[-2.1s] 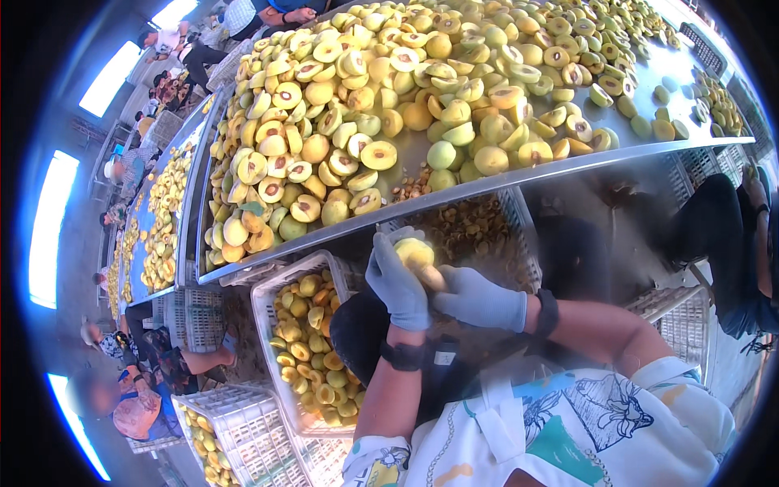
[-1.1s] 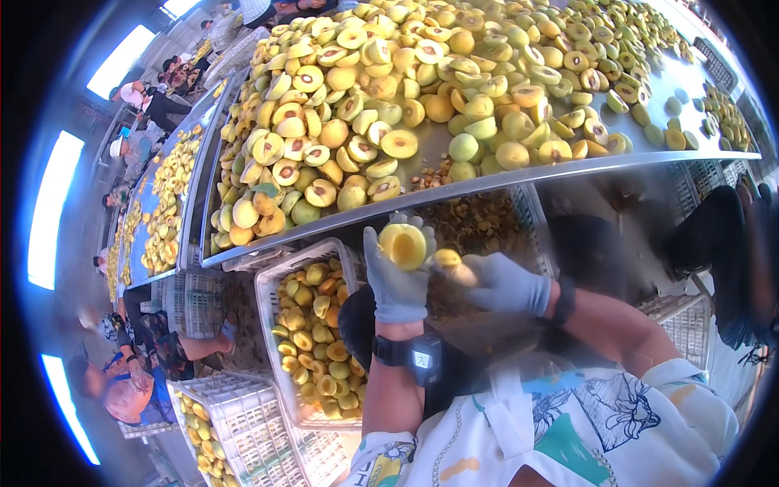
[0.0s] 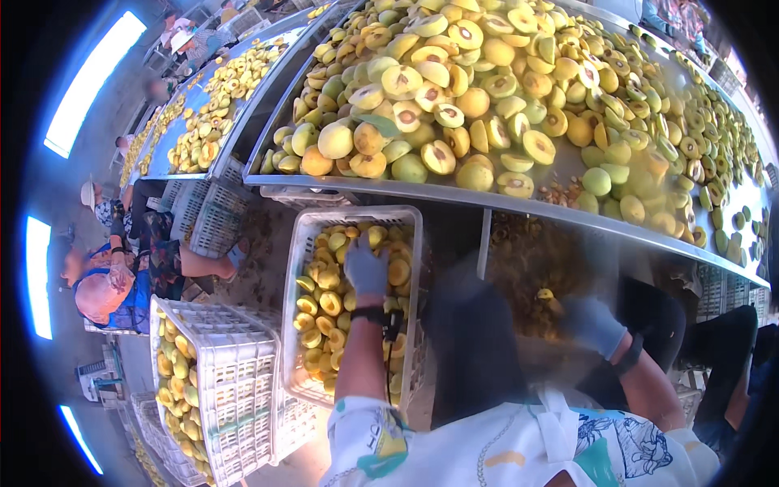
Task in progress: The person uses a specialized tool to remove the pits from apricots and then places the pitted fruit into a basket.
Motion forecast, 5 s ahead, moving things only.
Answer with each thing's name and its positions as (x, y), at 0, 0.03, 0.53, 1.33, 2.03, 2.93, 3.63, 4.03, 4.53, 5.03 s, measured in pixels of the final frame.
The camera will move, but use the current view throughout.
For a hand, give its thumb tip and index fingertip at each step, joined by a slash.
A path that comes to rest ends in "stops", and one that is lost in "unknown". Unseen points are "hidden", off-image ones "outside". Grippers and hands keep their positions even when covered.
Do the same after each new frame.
wooden-handled pitting tool: (553, 306) (550, 306) (550, 302) (538, 301) (535, 301) (540, 304) hidden hidden (580, 309) (551, 308)
yellow apricot half: hidden hidden hidden hidden hidden hidden (524, 124) (539, 156) (536, 290) (536, 293)
left hand: (383, 256)/(368, 240) (381, 246)/(364, 227) (386, 270)/(371, 257) (373, 271)/(359, 262) (387, 297)/(378, 278) (387, 274)/(387, 268) (539, 162)/(526, 135) (541, 148)/(537, 150) (517, 261)/(541, 257) (519, 266)/(537, 264)
right hand: (559, 324)/(564, 312) (556, 325)/(561, 312) (555, 319)/(560, 308) (544, 320)/(547, 304) (542, 317)/(544, 303) (548, 323)/(553, 307) (556, 356)/(554, 352) (561, 350)/(559, 348) (581, 339)/(586, 322) (552, 330)/(562, 316)

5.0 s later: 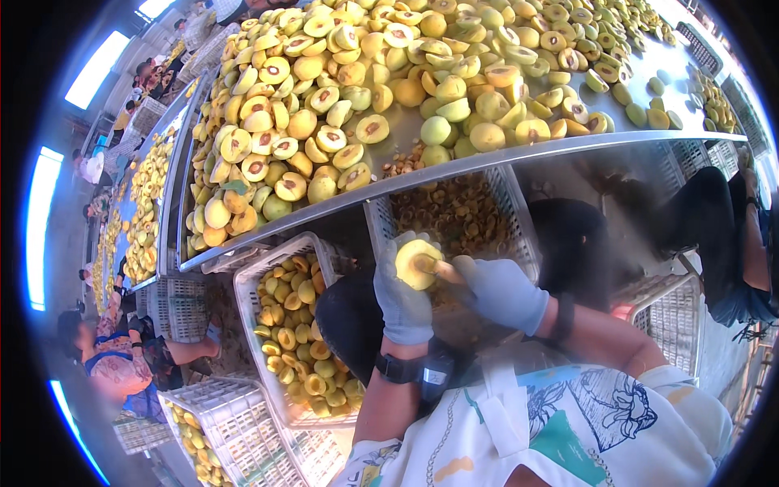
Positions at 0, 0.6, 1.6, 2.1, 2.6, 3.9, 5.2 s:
wooden-handled pitting tool: (443, 270) (441, 283) (463, 277) (458, 275) (476, 246) (447, 270) (457, 273)
yellow apricot half: hidden hidden hidden (347, 110) (397, 210) (428, 261) (437, 260)
left hand: (387, 247)/(409, 236) (398, 242)/(418, 237) (330, 356)/(318, 360) (376, 131)/(358, 105) (394, 196)/(403, 190) (396, 237)/(427, 237) (398, 229)/(440, 234)
right hand: (453, 291)/(459, 273) (447, 309)/(439, 308) (473, 298)/(477, 289) (467, 297)/(474, 283) (480, 273)/(477, 245) (450, 291)/(463, 276) (455, 295)/(454, 301)

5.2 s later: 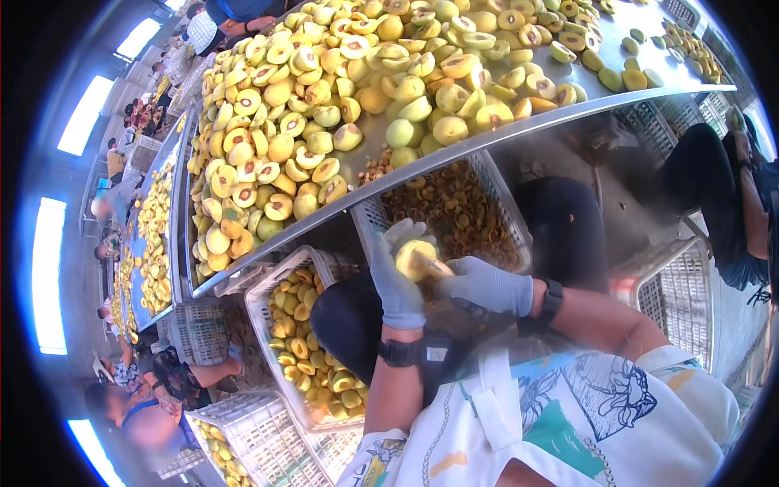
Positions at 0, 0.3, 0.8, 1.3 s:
wooden-handled pitting tool: (438, 268) (436, 277) (437, 276) (464, 262)
yellow apricot half: (415, 258) (421, 262) (422, 260) (307, 309)
left hand: (373, 234)/(415, 233) (393, 232)/(422, 243) (394, 230)/(421, 238) (276, 300)/(300, 283)
right hand: (438, 290)/(440, 295) (436, 294)/(438, 294) (436, 297)/(445, 300) (471, 285)/(479, 280)

